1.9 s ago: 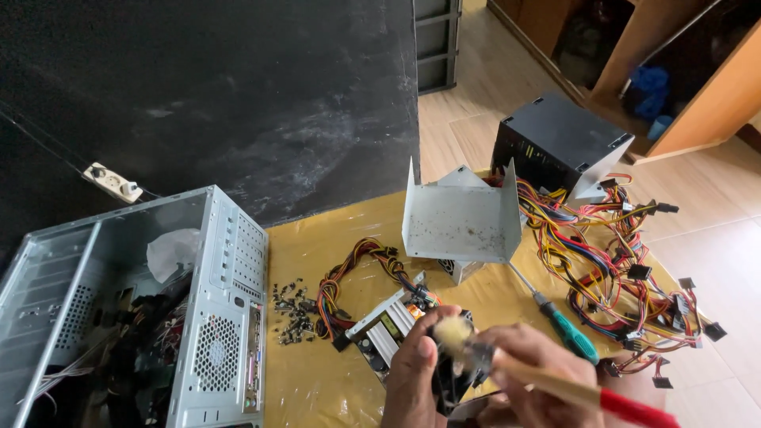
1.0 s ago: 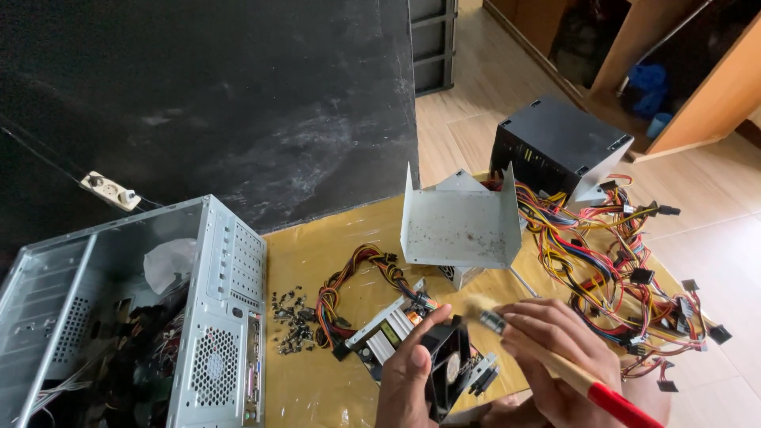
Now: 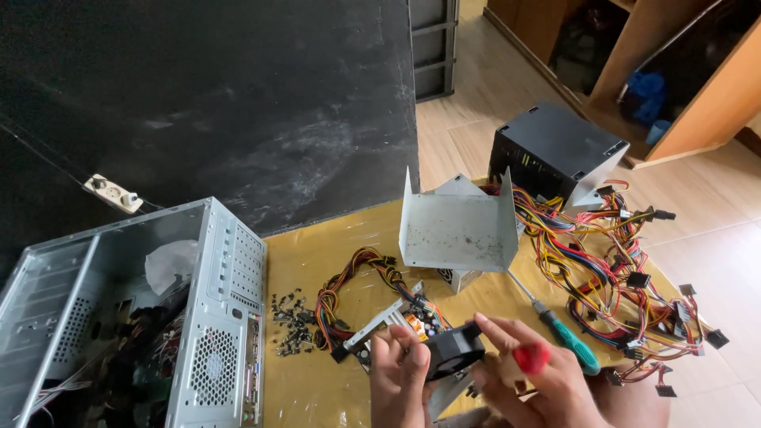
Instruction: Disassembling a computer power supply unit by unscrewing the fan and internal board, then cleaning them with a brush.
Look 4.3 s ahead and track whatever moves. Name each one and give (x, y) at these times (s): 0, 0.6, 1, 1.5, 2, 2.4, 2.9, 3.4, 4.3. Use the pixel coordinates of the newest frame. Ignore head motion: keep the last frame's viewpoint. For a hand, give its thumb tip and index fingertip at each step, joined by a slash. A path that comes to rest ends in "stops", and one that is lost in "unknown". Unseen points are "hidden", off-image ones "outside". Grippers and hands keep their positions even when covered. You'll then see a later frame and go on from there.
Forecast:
wooden paintbrush with red tip: (514, 369) (514, 343) (574, 378) (534, 388) (536, 354) (550, 342) (540, 336) (457, 411) (523, 398)
black cooling fan: (452, 352) (450, 358) (448, 366) (442, 383) (424, 373) (422, 368) (431, 343) (435, 347) (414, 343)
left hand: (417, 346)/(407, 335) (461, 387)/(449, 310) (467, 356)/(459, 305) (449, 392)/(467, 338) (443, 391)/(454, 339) (440, 385)/(446, 334) (416, 338)/(414, 285) (397, 328)/(421, 322) (358, 311)/(406, 308)
right hand: (478, 374)/(478, 322) (482, 354)/(474, 362) (509, 362)/(505, 337) (489, 403)/(488, 375) (508, 368)/(498, 349) (509, 351)/(493, 342) (496, 348)/(488, 348) (452, 416)/(455, 405) (475, 415)/(462, 383)

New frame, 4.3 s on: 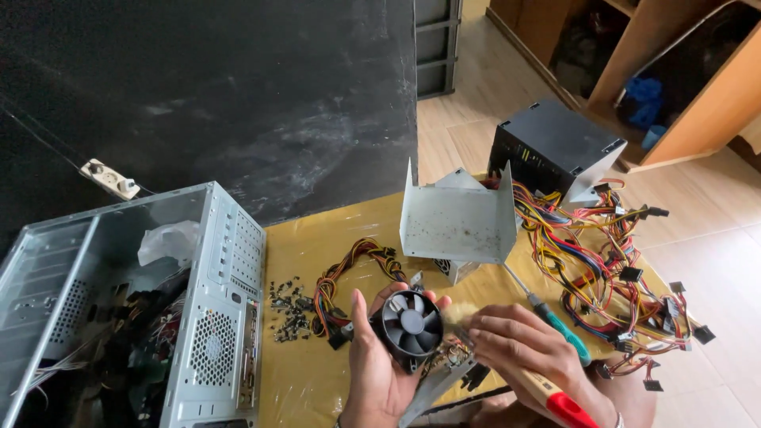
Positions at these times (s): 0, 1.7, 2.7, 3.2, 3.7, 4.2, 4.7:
wooden paintbrush with red tip: (517, 371) (569, 376) (502, 415) (486, 412) (468, 405) (518, 376) (518, 339)
black cooling fan: (411, 323) (434, 356) (436, 354) (424, 344) (422, 336) (420, 329) (455, 328)
left hand: (358, 292)/(404, 290) (389, 320)/(438, 312) (386, 304)/(438, 315) (377, 286)/(430, 303) (376, 280)/(424, 299) (372, 280)/(424, 294) (426, 278)/(476, 295)
right hand: (470, 387)/(458, 358) (536, 378)/(523, 383) (491, 412)/(479, 393) (473, 407)/(474, 386) (460, 386)/(470, 385) (505, 346)/(494, 363) (491, 332)/(475, 310)

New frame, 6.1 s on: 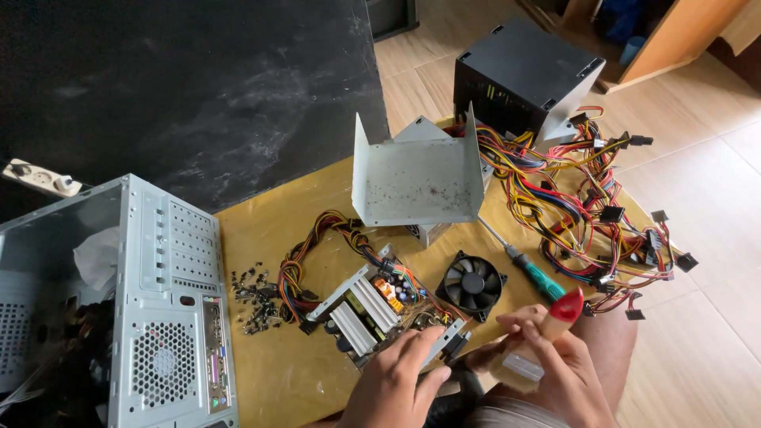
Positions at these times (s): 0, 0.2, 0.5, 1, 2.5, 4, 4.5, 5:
wooden paintbrush with red tip: (535, 341) (563, 385) (483, 418) (498, 391) (483, 410) (464, 400) (434, 381) (461, 371)
open power supply chassis with circuit board: (390, 319) (387, 313) (388, 314) (382, 310) (400, 307) (371, 318) (361, 321) (361, 314)
left hand: (446, 370)/(443, 327) (437, 362)/(438, 329) (432, 357)/(437, 329) (432, 355)/(436, 330) (452, 337)/(440, 309) (397, 362)/(409, 338) (369, 331)/(386, 303) (373, 335)/(390, 303)
right hand: (529, 326)/(502, 325) (531, 376)/(518, 365) (455, 387)/(464, 385) (473, 382)/(480, 375) (473, 386)/(478, 365) (429, 405)/(441, 393) (414, 400)/(414, 382) (424, 389)/(426, 367)

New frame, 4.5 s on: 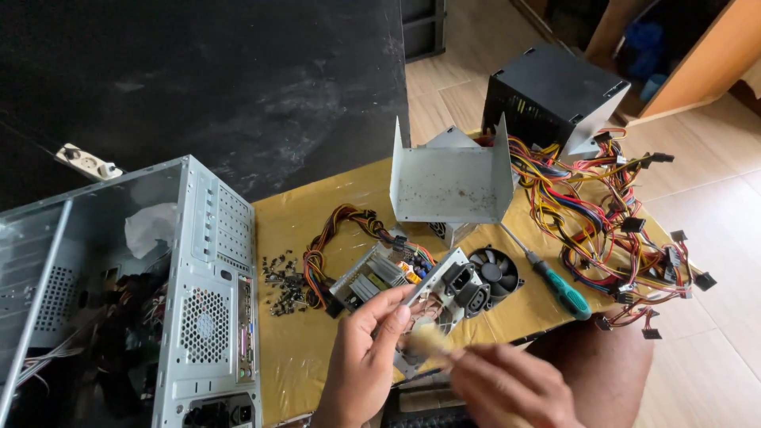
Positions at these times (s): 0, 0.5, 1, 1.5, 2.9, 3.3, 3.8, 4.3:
wooden paintbrush with red tip: (464, 363) (489, 359) (456, 412) (603, 339) (520, 272) stops
open power supply chassis with circuit board: (402, 297) (402, 292) (405, 309) (394, 314) (401, 322) (401, 319) (403, 317) (372, 309)
left hand: (408, 308)/(422, 287) (412, 313)/(426, 288) (422, 360)/(437, 338) (372, 365)/(381, 343) (377, 376)/(375, 380) (351, 376)/(346, 344) (379, 369)/(344, 311) (351, 345)/(313, 297)
right hand: (448, 372)/(450, 356) (455, 367)/(458, 347) (466, 407)/(466, 406) (567, 336)/(568, 309) (492, 299)/(485, 244) (493, 305)/(492, 242) (503, 310)/(500, 250) (436, 333)/(429, 296)

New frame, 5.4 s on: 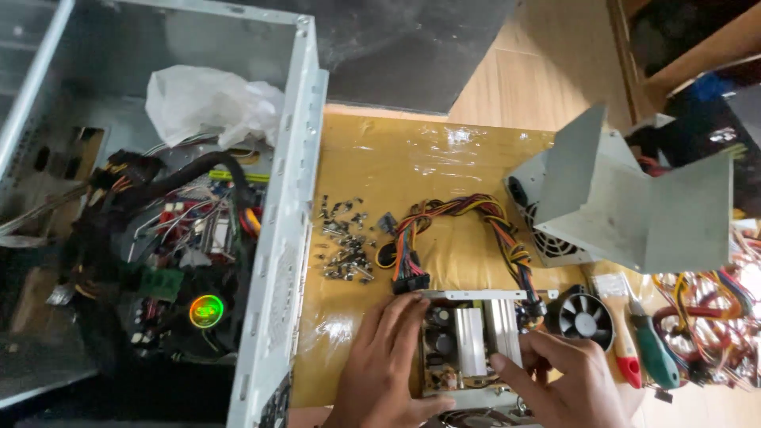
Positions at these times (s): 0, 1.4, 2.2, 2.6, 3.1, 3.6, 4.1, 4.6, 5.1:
open power supply chassis with circuit board: (478, 353) (527, 367) (530, 370) (529, 365) (515, 360) (514, 350) (514, 355) (519, 358) (531, 370)
left hand: (462, 401)/(425, 302) (505, 395)/(463, 311) (502, 374)/(468, 311) (501, 378)/(461, 321) (486, 376)/(445, 325) (493, 367)/(443, 322) (485, 369)/(443, 326) (488, 371)/(448, 330) (517, 390)/(451, 337)
right hand: (497, 357)/(529, 378) outside/(590, 406) (564, 379)/(562, 385) (581, 389)/(573, 379) (590, 392)/(565, 370) (594, 387)/(567, 373) (596, 391)/(564, 380) (591, 395)/(568, 377) (642, 388)/(626, 370)

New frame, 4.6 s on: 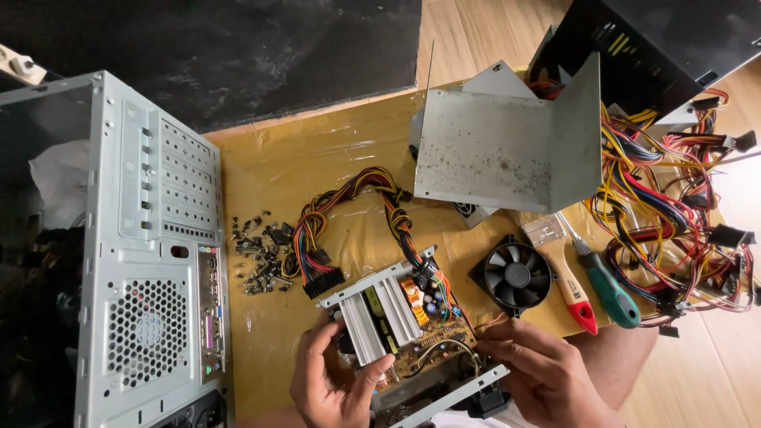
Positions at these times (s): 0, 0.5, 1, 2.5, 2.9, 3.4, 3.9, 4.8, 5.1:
open power supply chassis with circuit board: (409, 338) (414, 349) (390, 375) (404, 386) (415, 379) (404, 384) (427, 401) outside (427, 426)
left hand: (385, 356)/(337, 324) (406, 371)/(330, 332) (377, 422)/(321, 366) (327, 358)/(328, 339) (337, 354)/(335, 338) outside/(336, 356) (357, 379)/(350, 365) outside/(363, 372) outside/(388, 374)
right hand: (509, 359)/(480, 345) (513, 349)/(505, 331) (409, 366)/(406, 318) (448, 359)/(434, 314) (450, 347)/(439, 304) (432, 356)/(422, 315) (453, 375)/(430, 329) outside/(453, 379) outside/(492, 398)

